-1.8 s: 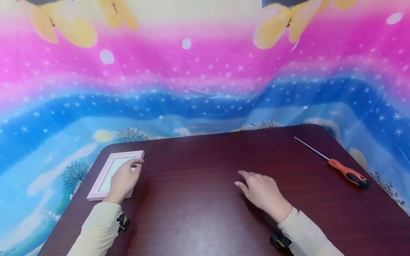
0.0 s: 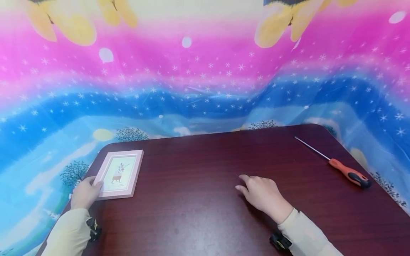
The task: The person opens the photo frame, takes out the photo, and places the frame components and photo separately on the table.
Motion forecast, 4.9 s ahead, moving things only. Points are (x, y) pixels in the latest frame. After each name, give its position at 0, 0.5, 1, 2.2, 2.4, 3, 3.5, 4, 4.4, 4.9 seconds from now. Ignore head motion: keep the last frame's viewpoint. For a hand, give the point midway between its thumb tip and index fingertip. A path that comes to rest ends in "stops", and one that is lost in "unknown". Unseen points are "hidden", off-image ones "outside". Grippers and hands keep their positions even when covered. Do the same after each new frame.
pink photo frame: (119, 174) (123, 174) (129, 174) (152, 171) (156, 170) (168, 168) (177, 167) (185, 167) (191, 166) (196, 165)
left hand: (98, 181) (103, 180) (109, 181) (135, 176) (138, 175) (150, 171) (160, 170) (168, 169) (174, 168) (179, 167)

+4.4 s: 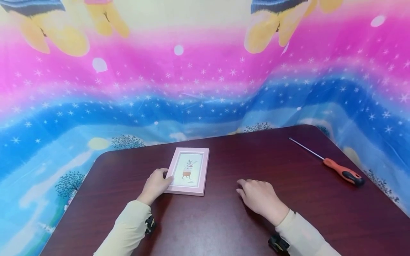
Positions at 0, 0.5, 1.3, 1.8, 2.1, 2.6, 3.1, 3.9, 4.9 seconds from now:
pink photo frame: (188, 171) (192, 169) (199, 167) (200, 166) (201, 166) (201, 164) (202, 161) (205, 156) (213, 155)
left hand: (171, 174) (176, 173) (183, 171) (185, 171) (186, 172) (185, 166) (185, 159) (192, 147) (206, 146)

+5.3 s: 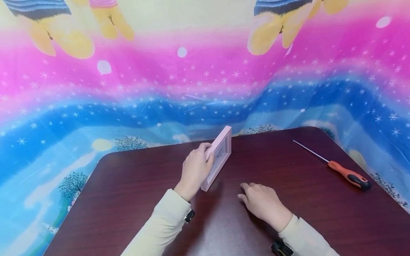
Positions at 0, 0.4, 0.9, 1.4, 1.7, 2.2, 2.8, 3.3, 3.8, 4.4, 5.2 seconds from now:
pink photo frame: (217, 156) (220, 157) (224, 155) (225, 159) (224, 161) (223, 162) (221, 164) (218, 164) stops
left hand: (214, 148) (218, 149) (226, 153) (230, 162) (230, 165) (228, 172) (219, 176) (213, 176) (211, 180) (212, 176) (205, 176)

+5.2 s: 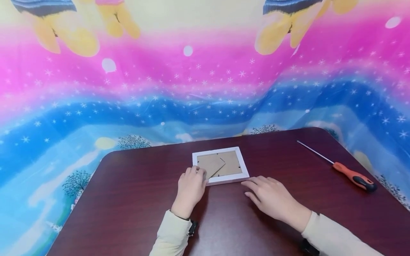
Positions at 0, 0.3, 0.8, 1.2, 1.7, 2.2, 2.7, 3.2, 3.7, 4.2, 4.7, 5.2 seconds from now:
orange and black screwdriver: (338, 167) (338, 167) (338, 167) (338, 167) (338, 167) (337, 166) (338, 167) (340, 164) (330, 161) (314, 161) (291, 158) (273, 165)
left hand: (209, 177) (205, 174) (202, 173) (199, 173) (198, 174) (199, 174) (200, 174) (202, 175) (202, 173) (203, 173) (203, 175) (206, 180)
right hand: (247, 189) (263, 186) (295, 170) (312, 153) (324, 152) (342, 171) (343, 172) (346, 169) (334, 164) (320, 166) (298, 163) (277, 168)

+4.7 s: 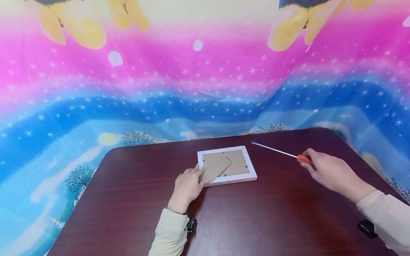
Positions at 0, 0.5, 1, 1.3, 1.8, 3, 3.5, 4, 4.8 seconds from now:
orange and black screwdriver: (302, 159) (283, 165) (267, 168) (259, 169) (250, 168) (246, 149) (243, 147) (249, 153) (243, 147)
right hand: (308, 164) (287, 169) (271, 171) (263, 173) (257, 173) (251, 150) (250, 149) (253, 155) (250, 148)

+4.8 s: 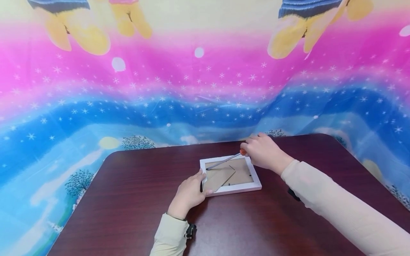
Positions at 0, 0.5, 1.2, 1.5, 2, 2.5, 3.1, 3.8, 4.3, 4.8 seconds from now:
orange and black screwdriver: (243, 151) (244, 152) (246, 152) (245, 152) (238, 149) (226, 147) (237, 146) (234, 147) (228, 147) (216, 148)

